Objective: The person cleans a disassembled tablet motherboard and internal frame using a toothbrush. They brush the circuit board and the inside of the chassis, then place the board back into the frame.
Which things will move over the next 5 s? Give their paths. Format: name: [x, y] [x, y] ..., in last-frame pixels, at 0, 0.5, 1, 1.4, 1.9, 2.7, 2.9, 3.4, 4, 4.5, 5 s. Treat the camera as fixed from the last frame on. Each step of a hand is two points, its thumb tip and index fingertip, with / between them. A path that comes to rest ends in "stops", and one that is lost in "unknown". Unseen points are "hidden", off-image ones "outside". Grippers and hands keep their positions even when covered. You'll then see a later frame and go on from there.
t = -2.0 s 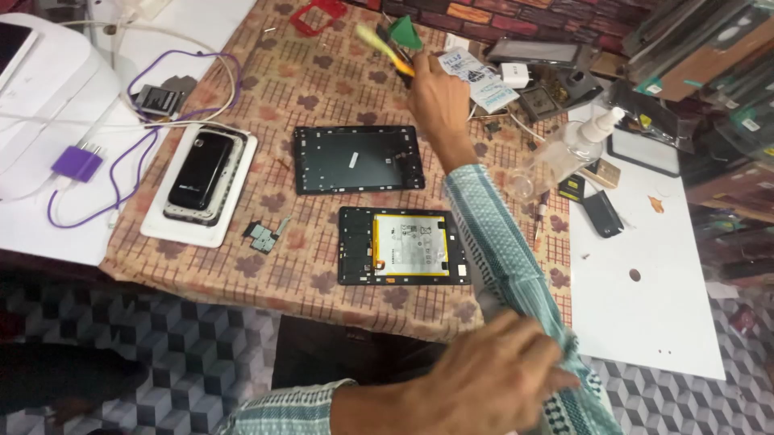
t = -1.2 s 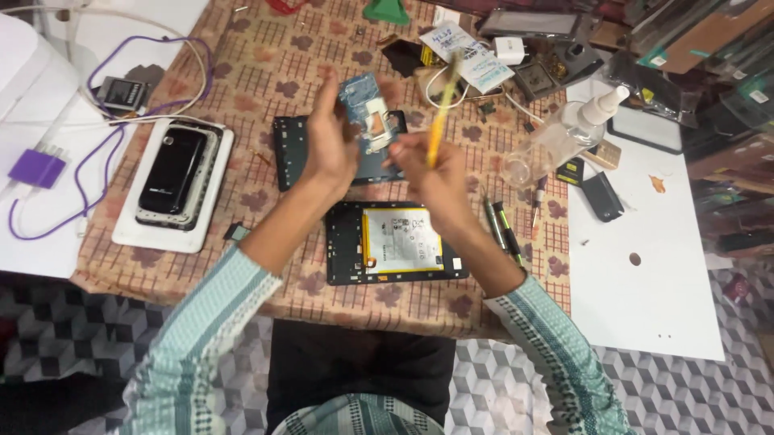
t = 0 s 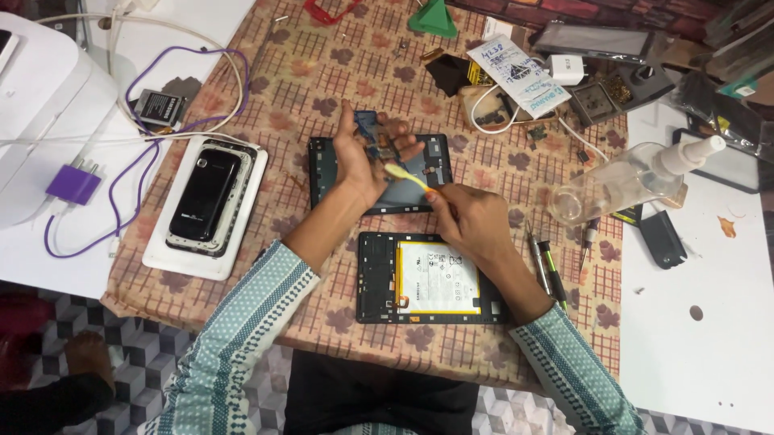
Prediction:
yellow and orange toothbrush: [428, 190] [427, 189] [431, 199] [436, 204] [416, 206] [436, 200] [440, 199] [436, 204] [434, 207] [421, 212] [440, 203]
blue tablet motherboard: [376, 141] [380, 141] [376, 143] [388, 153] [386, 151] [389, 156] stops
left hand: [339, 103]/[384, 121] [348, 104]/[401, 129] [345, 110]/[394, 139] [357, 117]/[411, 147] [359, 112]/[402, 149] [363, 116]/[425, 150] [361, 116]/[424, 149] [359, 118]/[415, 150] [356, 117]/[412, 151] [357, 118]/[406, 156] [360, 119]/[402, 156]
right hand: [430, 194]/[438, 202] [432, 195]/[440, 196] [443, 205]/[441, 197] [445, 207]/[442, 200] [436, 209]/[432, 200] [453, 202]/[452, 198] [456, 199]/[454, 200] [455, 204]/[454, 201] [448, 206]/[447, 210] [442, 211]/[438, 210] [447, 208]/[449, 204]

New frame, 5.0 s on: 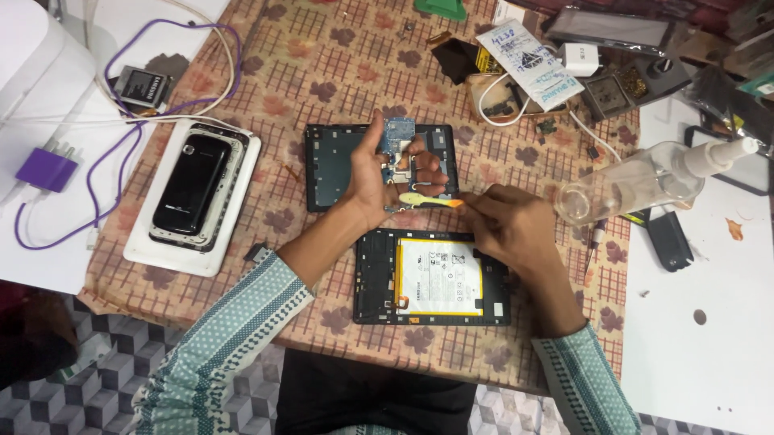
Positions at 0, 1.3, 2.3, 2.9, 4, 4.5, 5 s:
yellow and orange toothbrush: [451, 203] [434, 213] [431, 212] [434, 214] [438, 211] [435, 210] [445, 210]
right hand: [459, 209]/[460, 204] [448, 217]/[447, 207] [445, 218]/[448, 211] [448, 218]/[449, 214] [449, 216]/[451, 210] [452, 215]/[452, 209] [455, 213]/[457, 208]

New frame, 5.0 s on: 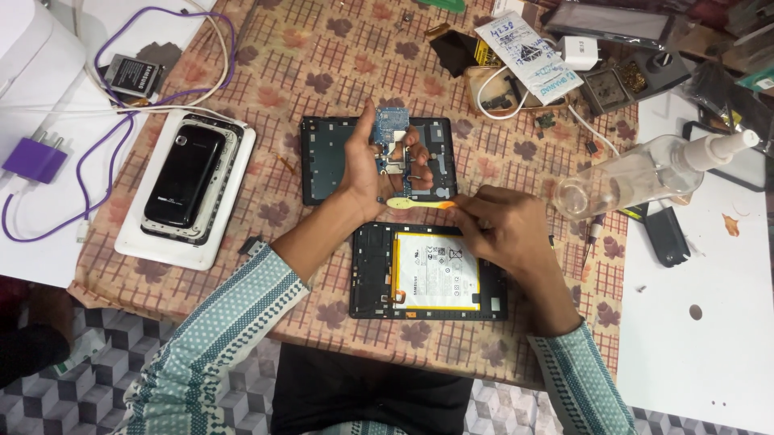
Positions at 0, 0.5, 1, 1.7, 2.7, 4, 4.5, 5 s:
yellow and orange toothbrush: [443, 205] [455, 206] [438, 208] [453, 201] [432, 208] [456, 200] stops
left hand: [362, 99]/[408, 147] [364, 102]/[410, 150] [368, 102]/[416, 150] [366, 99]/[413, 150] [371, 99]/[413, 149] [366, 102]/[412, 154] [368, 103]/[418, 151] [375, 103]/[427, 151]
right hand: [453, 209]/[455, 204] [469, 204]/[469, 206] [453, 211]/[450, 208] [464, 206]/[462, 207] [445, 214]/[446, 209] [473, 206]/[470, 208] stops

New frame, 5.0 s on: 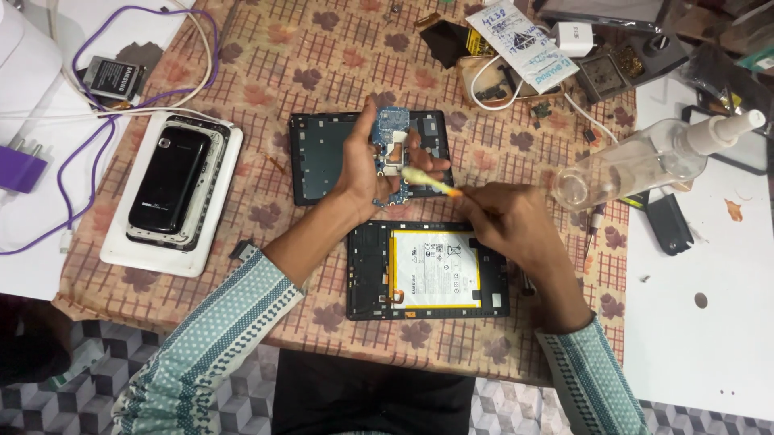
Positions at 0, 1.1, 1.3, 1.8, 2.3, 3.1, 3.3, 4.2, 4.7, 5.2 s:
yellow and orange toothbrush: [451, 191] [453, 193] [450, 210] [453, 192] [454, 213] [446, 208] [452, 202] [437, 215] stops
right hand: [465, 199]/[462, 198] [462, 203]/[462, 207] [459, 219]/[456, 223] [471, 205]/[462, 205] [460, 218]/[456, 218] [460, 215]/[456, 215] [461, 211]/[462, 220] [451, 223]/[447, 210] [448, 224]/[446, 213] [455, 219]/[450, 211]

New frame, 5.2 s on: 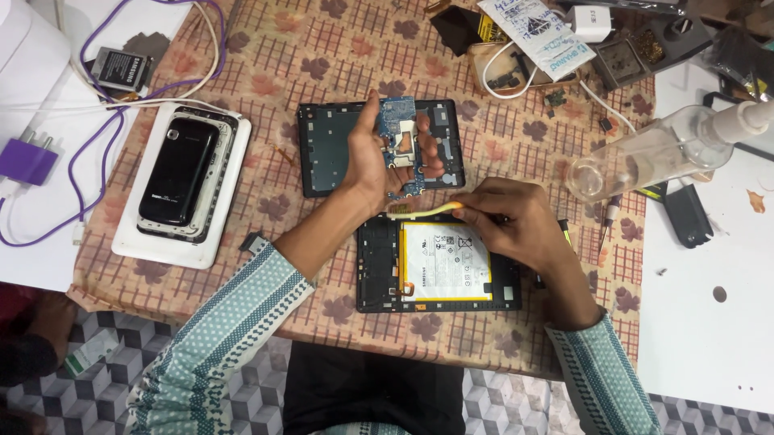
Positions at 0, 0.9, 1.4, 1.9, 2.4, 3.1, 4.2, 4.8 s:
yellow and orange toothbrush: [449, 207] [445, 208] [459, 199] [445, 203] [462, 197] [458, 208] [458, 206] [452, 215]
blue tablet motherboard: [400, 140] [401, 141] [399, 139] [398, 141] [398, 144] [407, 152] [404, 149] [412, 159]
left hand: [369, 91]/[426, 129] [370, 93]/[427, 133] [368, 91]/[425, 132] [366, 96]/[416, 134] [374, 94]/[418, 137] [393, 97]/[430, 148] [387, 95]/[425, 147] [407, 98]/[436, 160]
right hand: [463, 211]/[458, 203] [457, 215]/[453, 205] [471, 200]/[468, 201] [453, 209]/[451, 199] [475, 198]/[473, 200] [470, 212]/[467, 207] [471, 207]/[468, 205] [463, 217]/[457, 215]

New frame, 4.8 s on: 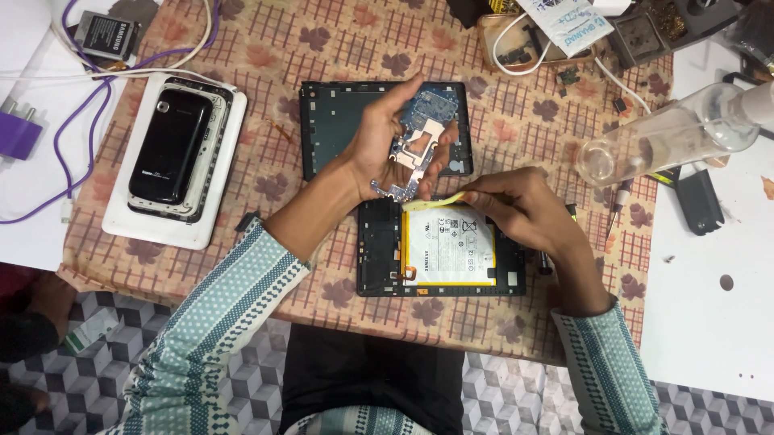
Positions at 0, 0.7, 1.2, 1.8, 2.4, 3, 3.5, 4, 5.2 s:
yellow and orange toothbrush: [458, 197] [475, 182] [460, 187] [456, 194] [452, 195] [455, 190] [456, 188] [453, 191] [451, 196]
blue tablet motherboard: [418, 138] [390, 105] [412, 122] [408, 125] [411, 127] [409, 130] stops
left hand: [414, 71]/[444, 138] [354, 52]/[412, 93] [384, 66]/[440, 116] [379, 72]/[426, 119] [382, 72]/[434, 115] [382, 75]/[441, 110] [385, 78]/[439, 117] stops
right hand: [470, 199]/[463, 197] [490, 184]/[486, 184] [474, 192]/[474, 204] [467, 192]/[465, 197] [467, 193]/[466, 197] [469, 190]/[471, 193] [469, 190]/[470, 195] stops

